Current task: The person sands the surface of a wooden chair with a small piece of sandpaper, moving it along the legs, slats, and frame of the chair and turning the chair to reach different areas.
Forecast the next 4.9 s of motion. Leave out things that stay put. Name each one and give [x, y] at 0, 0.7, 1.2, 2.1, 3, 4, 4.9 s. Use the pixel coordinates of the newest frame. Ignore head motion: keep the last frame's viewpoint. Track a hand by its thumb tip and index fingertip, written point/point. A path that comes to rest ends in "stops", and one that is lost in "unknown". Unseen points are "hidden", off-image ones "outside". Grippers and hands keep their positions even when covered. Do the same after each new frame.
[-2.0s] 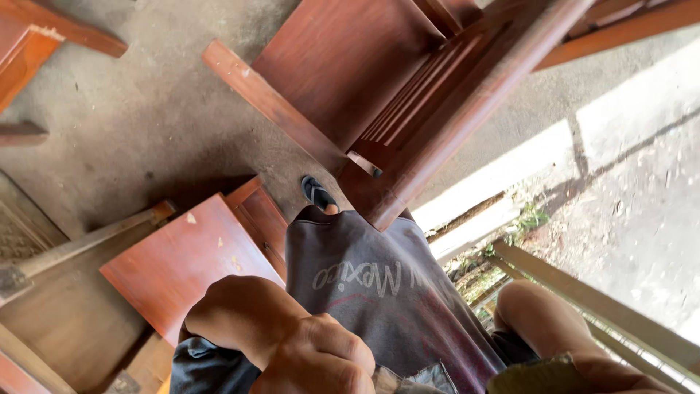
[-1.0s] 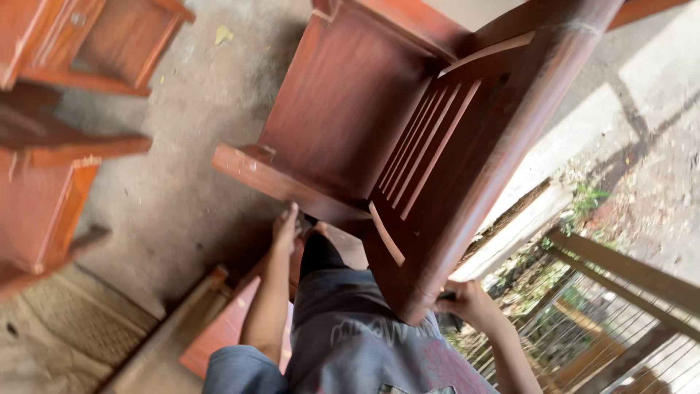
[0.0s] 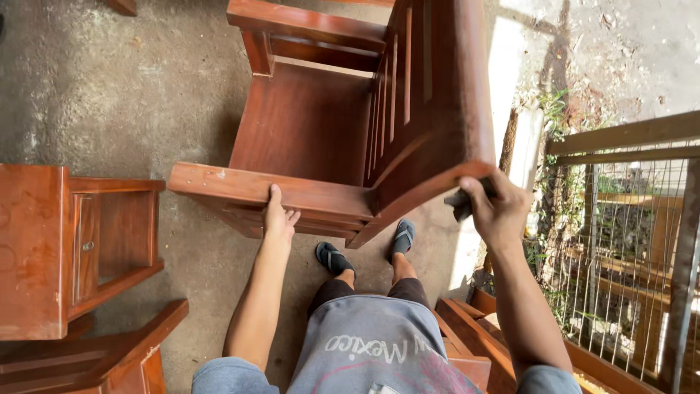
reddish-brown wooden armchair: [345, 142] [356, 124] [352, 126] [337, 120] [340, 130] [326, 121] [328, 126]
small folded gray sandpaper: [464, 200] [497, 115] [471, 159] [456, 122] [459, 150] [441, 87] [435, 82]
left hand: [275, 187]/[281, 193] [298, 166]/[299, 176] [288, 184]/[298, 188] [269, 127]/[267, 136] [258, 151]/[252, 153] [246, 128]/[244, 136] [232, 144]/[244, 146]
right hand: [463, 176]/[465, 172] [502, 82]/[502, 75] [476, 128]/[479, 122] [465, 85]/[467, 86] [465, 125]/[480, 124] [450, 52]/[469, 51] [441, 54]/[458, 52]

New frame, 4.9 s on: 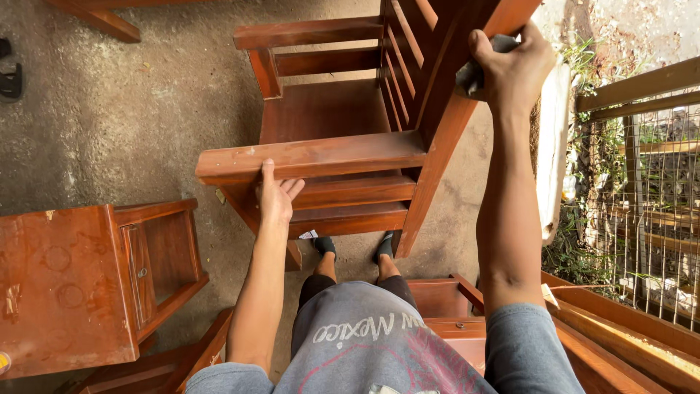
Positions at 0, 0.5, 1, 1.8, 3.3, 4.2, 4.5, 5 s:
reddish-brown wooden armchair: [355, 126] [353, 123] [344, 130] [344, 130] [344, 130] [344, 130] [338, 134] [342, 141]
small folded gray sandpaper: [475, 71] [472, 64] [431, 168] [379, 232] [376, 255] [440, 187] [417, 178] [420, 178]
left hand: [270, 164]/[279, 162] [386, 159]/[379, 130] [427, 183]/[425, 160] [367, 218]/[375, 226] [355, 258]/[364, 248] [402, 163]/[393, 139] [399, 132]/[386, 127] [397, 135]/[386, 127]
right hand: [479, 41]/[497, 35] [478, 22]/[497, 24] [452, 139]/[444, 143] [381, 243]/[379, 237] [398, 263]/[407, 247] [434, 192]/[439, 168] [411, 172]/[426, 157] [411, 185]/[421, 170]

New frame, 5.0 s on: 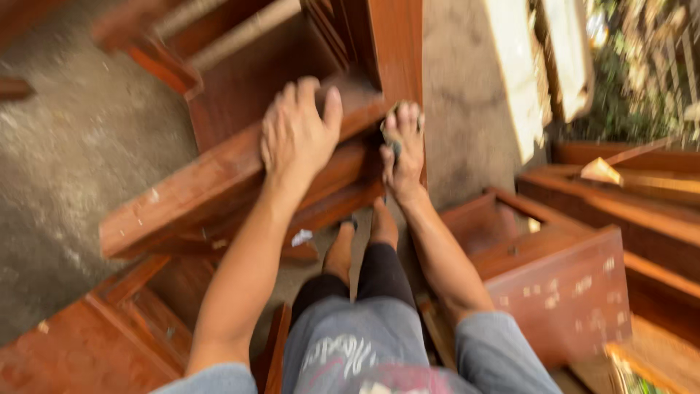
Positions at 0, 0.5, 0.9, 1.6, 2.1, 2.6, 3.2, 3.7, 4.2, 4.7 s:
reddish-brown wooden armchair: [279, 120] [274, 121] [264, 129] [260, 137] [264, 148] [268, 144] [270, 145] [263, 139] [263, 142] [266, 150]
small folded gray sandpaper: [396, 131] [400, 134] [381, 116] [383, 90] [382, 100] [392, 121] [391, 116] [391, 91] [390, 91] [390, 107]
left hand: [329, 93]/[310, 87] [331, 88]/[309, 79] [324, 86]/[302, 84] [326, 87]/[296, 82] [325, 91]/[296, 89] [325, 89]/[290, 78] [325, 95]/[295, 85] [323, 91]/[291, 82] [322, 86]/[289, 80] [325, 97]/[292, 88]
right hand: [387, 146]/[392, 119] [390, 140]/[398, 116] [371, 122]/[375, 99] [378, 120]/[380, 98] [377, 121]/[381, 101] [379, 121]/[384, 102] [381, 130]/[382, 105] [378, 119]/[376, 96] [378, 121]/[378, 95] [379, 126]/[380, 104]

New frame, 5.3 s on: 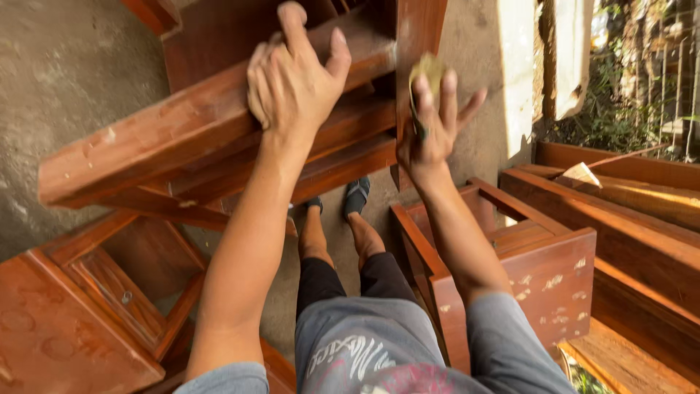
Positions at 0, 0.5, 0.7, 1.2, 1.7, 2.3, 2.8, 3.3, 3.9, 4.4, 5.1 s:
reddish-brown wooden armchair: [252, 88] [254, 98] [253, 91] [248, 89] [253, 83] [254, 89] [255, 84] [272, 104] [272, 104] [272, 104] [272, 90]
small folded gray sandpaper: [425, 85] [402, 82] [405, 45] [409, 44] [407, 44] [400, 67] [382, 84] [430, 192] [411, 206] [410, 207] [418, 7]
left hand: [329, 30]/[292, 5] [334, 34]/[299, 18] [332, 33]/[296, 15] [335, 30]/[294, 16] [338, 21]/[301, 31] [338, 26]/[303, 35] [334, 30]/[305, 25] [417, 193]/[413, 157] [398, 216]/[391, 201] [388, 209]/[377, 214] [356, 19]/[329, 27]
right hand: [404, 97]/[409, 79] [394, 82]/[402, 67] [396, 78]/[405, 63] [399, 80]/[404, 57] [399, 70]/[404, 46] [399, 71]/[400, 47] [391, 101]/[388, 74] [453, 182]/[435, 170] [428, 196]/[413, 194] [424, 206]/[404, 195] [388, 26]/outside

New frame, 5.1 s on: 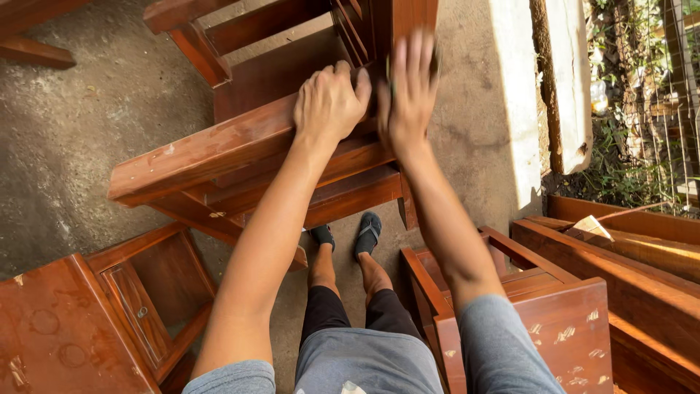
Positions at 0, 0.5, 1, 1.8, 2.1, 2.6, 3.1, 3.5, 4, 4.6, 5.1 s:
reddish-brown wooden armchair: [295, 120] [290, 87] [286, 93] [342, 140] [345, 146] [332, 150] [345, 149] [316, 161] [289, 195] [278, 195] [272, 198]
small folded gray sandpaper: [409, 63] hidden hidden [413, 206] [410, 174] [405, 169] [417, 227] [416, 223] [408, 235] [404, 217] [410, 228]
left hand: [362, 69]/[343, 75] [361, 68]/[341, 75] [362, 70]/[341, 74] [381, 88]/[367, 70] [383, 144]/[393, 129] [381, 162]/[396, 147] [390, 160]/[401, 144] [383, 168]/[385, 151] [373, 199]/[369, 185] [372, 202]/[382, 185] [367, 202]/[382, 186]
right hand: [387, 76]/[405, 44] outside outside [415, 195]/[426, 190] [395, 183]/[411, 171] [387, 182]/[406, 172] [422, 225]/[427, 225] [410, 221]/[422, 219] [407, 234]/[413, 230] [390, 217]/[404, 207] [407, 230]/[415, 218]

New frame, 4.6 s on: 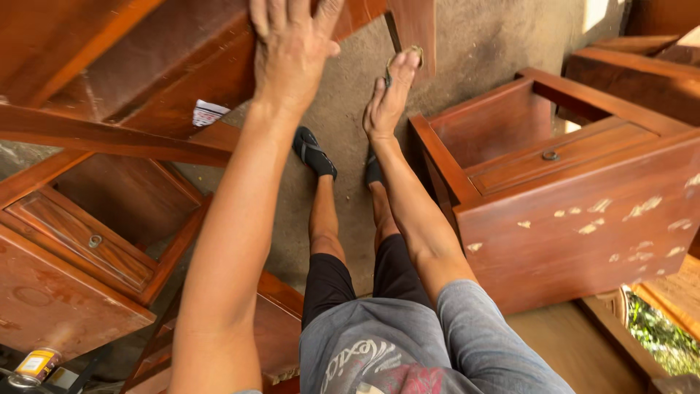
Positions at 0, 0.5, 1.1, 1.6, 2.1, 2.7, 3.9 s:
reddish-brown wooden armchair: [164, 49] [167, 60] [190, 75] stops
small folded gray sandpaper: [405, 60] [419, 83] [373, 123] [402, 113] [391, 17] outside [402, 120]
left hand: [336, 33]/outside [327, 35]/outside [352, 128]/[349, 113] [384, 104]/[381, 102] outside [318, 1]/outside [372, 115]/[366, 81]
right hand: [381, 65]/[403, 39] [414, 87]/[428, 63] [394, 118]/[380, 109] [383, 116]/[385, 104] outside outside [386, 133]/[390, 108]

